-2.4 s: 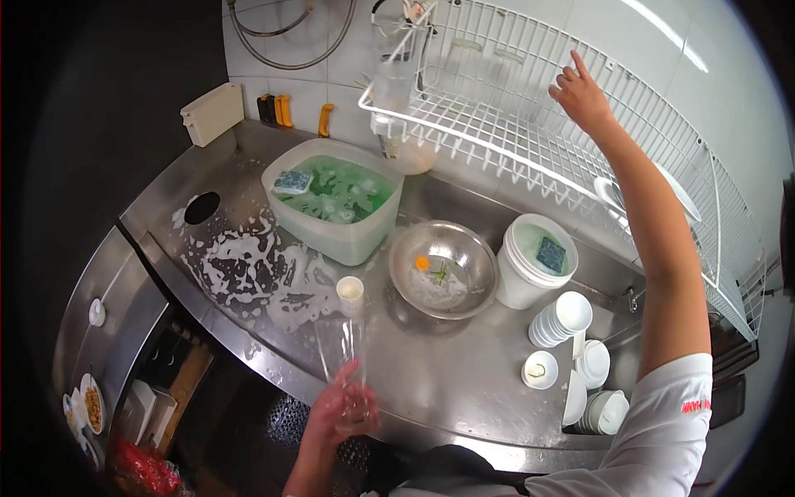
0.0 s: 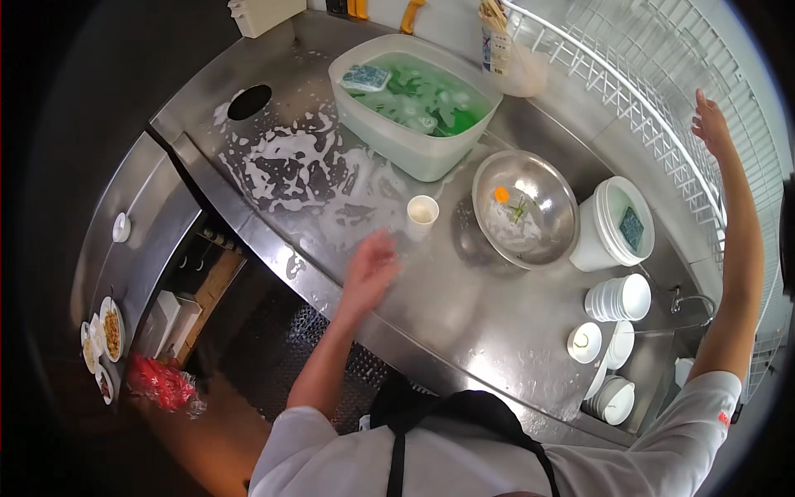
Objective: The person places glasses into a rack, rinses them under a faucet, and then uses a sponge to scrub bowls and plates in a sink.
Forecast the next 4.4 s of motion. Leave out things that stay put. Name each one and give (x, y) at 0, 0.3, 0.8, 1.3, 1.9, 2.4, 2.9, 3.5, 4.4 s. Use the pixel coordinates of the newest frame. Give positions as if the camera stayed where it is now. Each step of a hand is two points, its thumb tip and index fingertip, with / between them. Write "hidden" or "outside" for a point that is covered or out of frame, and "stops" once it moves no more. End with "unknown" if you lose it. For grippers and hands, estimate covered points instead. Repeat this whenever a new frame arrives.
tall clear glass: (682, 77) (712, 84) hidden hidden hidden hidden hidden hidden hidden
small white cup: (422, 214) (419, 213) (464, 297) (608, 403) (656, 396) (638, 382) (638, 393) (669, 372) (660, 369)
left hand: (395, 267)/(387, 233) (430, 236)/(424, 218) (462, 314)/(453, 307) (589, 416)/(594, 381) (578, 423)/(581, 397) (575, 414)/(569, 395) (562, 416)/(560, 402) (563, 414)/(559, 400) (566, 409)/(557, 396)
right hand: (695, 90)/(696, 102) (699, 98)/(703, 116) (603, 369)/(626, 333) (579, 416)/(599, 384) (659, 388)/(657, 386) (634, 383)/(642, 374) (631, 395)/(638, 387) (665, 374)/(675, 362) (657, 374)/(667, 362)

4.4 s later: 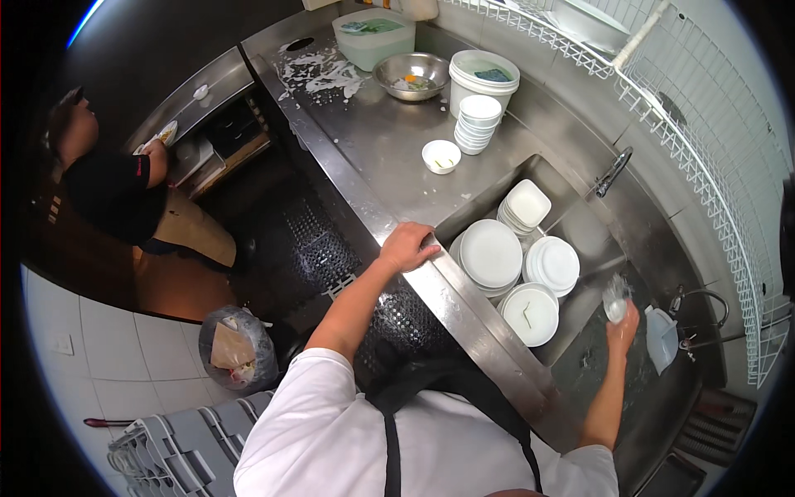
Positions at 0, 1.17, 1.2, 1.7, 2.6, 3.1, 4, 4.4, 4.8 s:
small white cup: (616, 309) (610, 27) (608, 30) hidden hidden hidden (601, 51) stops
round white bowl: (530, 314) (530, 314) (530, 314) (530, 314) (529, 319) (539, 317) (456, 215) (386, 166) (387, 159)
stack of small white bowls: (477, 124) (477, 124) (477, 124) (477, 124) (477, 124) (477, 124) (477, 124) (477, 124) (499, 124)
left hand: (437, 249)/(430, 231) (449, 251)/(446, 240) (450, 251)/(446, 240) (447, 250)/(441, 239) (431, 245)/(422, 244) (427, 244)/(418, 243) (429, 227)/(440, 225) (370, 177)/(377, 176) (374, 169)/(381, 168)
right hand: (615, 322)/(627, 301) (598, 27)/(613, 15) (599, 28)/(614, 19) (603, 29)/(612, 13) (540, 334)/(549, 333) (563, 316)/(563, 309) (495, 223)/(491, 225) (471, 145)/(518, 152) (482, 132)/(523, 143)

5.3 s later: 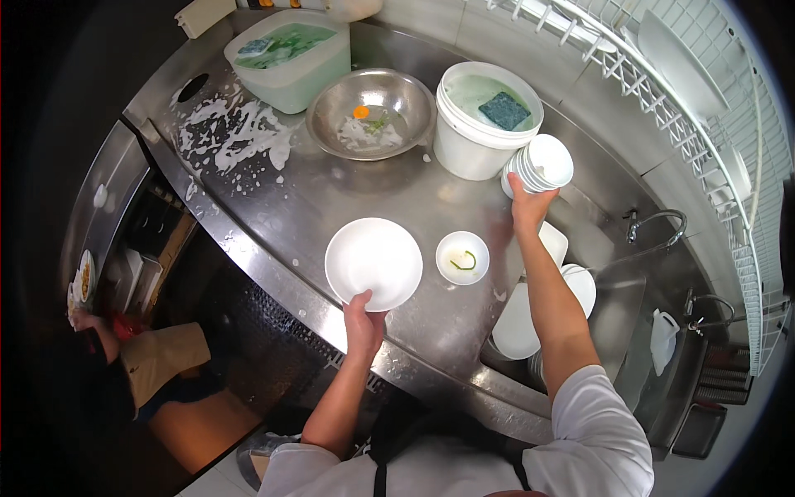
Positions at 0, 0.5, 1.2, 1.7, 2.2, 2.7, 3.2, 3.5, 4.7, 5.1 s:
round white bowl: (373, 263) (372, 265) (372, 265) (385, 260) (393, 254) (450, 293) (574, 334) (583, 337) (588, 335) (570, 342)
stack of small white bowls: (538, 166) (533, 171) (428, 162) stops
blue-green scouring sponge: (504, 111) (504, 111) (504, 111) (504, 111) (531, 107) (525, 188) (541, 313) (571, 303) (548, 289) (605, 294)
left hand: (367, 294)/(364, 273) (365, 295)/(364, 275) (368, 294)/(365, 275) (383, 290)/(372, 271) (392, 281)/(379, 262) (425, 312)/(422, 285) (543, 322)/(525, 299) (553, 310)/(545, 293) (549, 306)/(545, 284) (541, 309)/(542, 306)
right hand: (511, 177)/(557, 175) (518, 193)/(532, 173) (448, 225)/(460, 198) (499, 197)/(502, 197) (517, 127)/(514, 104) (549, 149)/(531, 163) (536, 331)/(543, 301) (562, 323)/(565, 298) (525, 316)/(536, 282) (618, 298)/(598, 279)

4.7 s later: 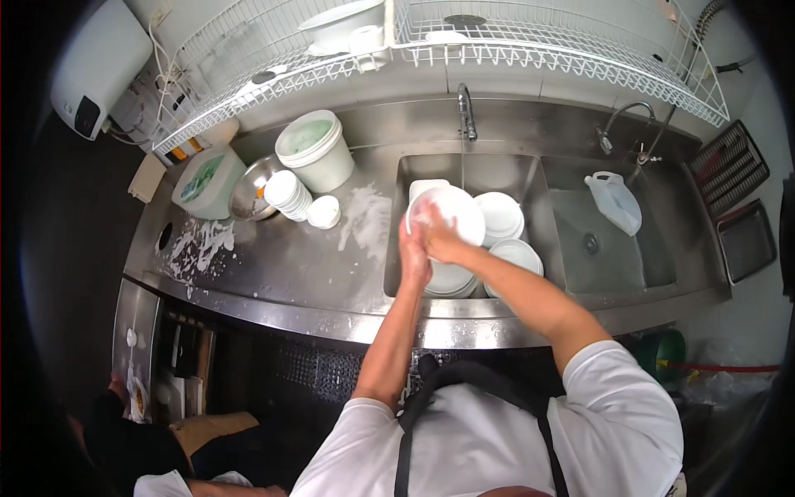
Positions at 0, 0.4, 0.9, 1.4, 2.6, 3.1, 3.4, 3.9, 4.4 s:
round white bowl: (447, 221) (450, 239) (446, 235) (433, 194) (600, 232) hidden hidden hidden hidden
blue-green scouring sponge: (425, 217) (444, 185) (426, 181) (454, 234) (664, 253) (645, 258) (632, 244) (606, 244) (499, 222)
round white bowl: (514, 265) (514, 265) (514, 265) (514, 265) (514, 265) (514, 265) (500, 278) (508, 216) (493, 203)
left hand: (412, 225)/(413, 215) (419, 233)/(432, 233) (437, 231)/(431, 228) (416, 219)/(396, 196) (568, 241)/(580, 224) (563, 241)/(560, 231) (484, 276)/(475, 279) (467, 240)/(480, 203) (466, 215)/(451, 205)
right hand: (417, 247)/(413, 219) (450, 179)/(433, 180) (427, 193)/(417, 187) (445, 207)/(448, 201) (662, 249)/(659, 247) (651, 257)/(637, 252) (639, 243)/(625, 237) (609, 235)/(598, 230) (501, 229)/(492, 214)

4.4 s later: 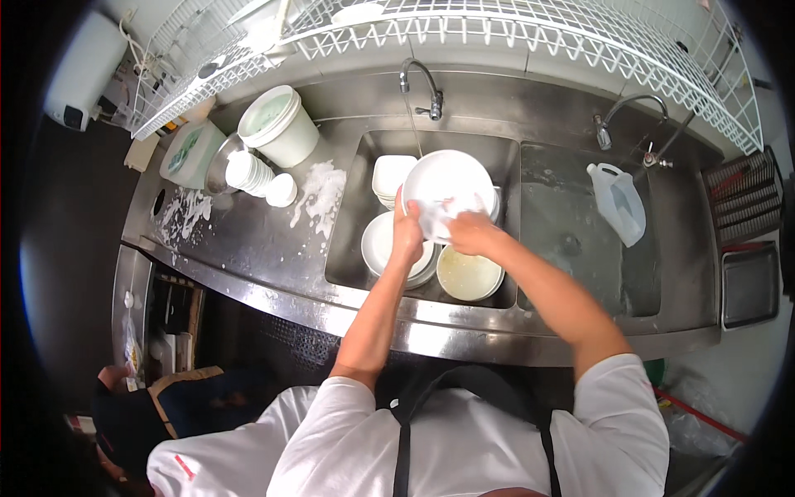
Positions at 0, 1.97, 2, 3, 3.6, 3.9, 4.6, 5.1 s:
blue-green scouring sponge: (450, 216) (449, 237) (446, 240) (439, 159) (451, 169) (499, 168) (483, 199) (544, 238)
round white bowl: (447, 193) (431, 178) (433, 177) (412, 224) (450, 243) (433, 188) (461, 160) (542, 179)
left hand: (417, 204)/(406, 189) (430, 193)/(424, 183) (432, 194)/(428, 183) (434, 216)/(435, 199) (447, 221)/(448, 205) (396, 187)/(381, 185) (429, 192)/(409, 162) (489, 198)/(485, 160)
right hand: (460, 220)/(453, 201) (425, 246)/(429, 229) (425, 254)/(428, 239) (433, 177)/(428, 153) (449, 193)/(426, 187) (488, 186)/(499, 154) (485, 172)/(495, 165) (539, 229)/(540, 226)

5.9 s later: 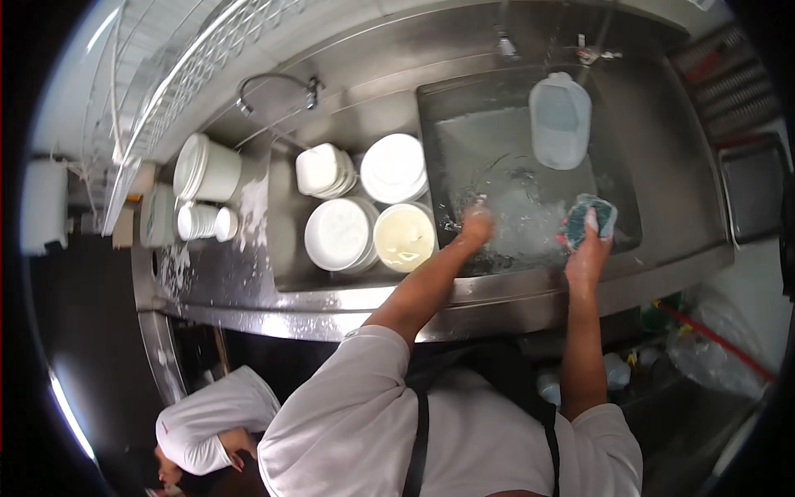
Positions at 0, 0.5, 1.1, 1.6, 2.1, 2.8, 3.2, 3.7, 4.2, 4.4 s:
blue-green scouring sponge: (589, 220) (558, 208) (552, 232) (554, 236) (447, 180) (289, 165) (185, 155) (206, 136) (269, 243) (269, 242)
round white bowl with residue: (405, 237) (405, 237) (403, 238) (393, 236) (299, 189) (238, 265) (214, 271) (197, 281) (189, 272) (201, 275)
left hand: (484, 218)/(483, 204) (406, 213)/(401, 202) (403, 214)/(406, 209) (392, 223)/(400, 217) (308, 177)/(312, 169) (298, 273)/(295, 256) (270, 284)/(261, 270) (260, 288)/(246, 278) (249, 271)/(227, 257) (250, 279)/(228, 261)
right hand: (589, 211)/(587, 205) (557, 199)/(555, 194) (552, 225)/(554, 217) (553, 229)/(556, 220) (426, 204)/(458, 153) (278, 179)/(289, 168) (181, 162)/(179, 149) (191, 140)/(210, 133) (274, 257)/(257, 236) (275, 252)/(259, 248)

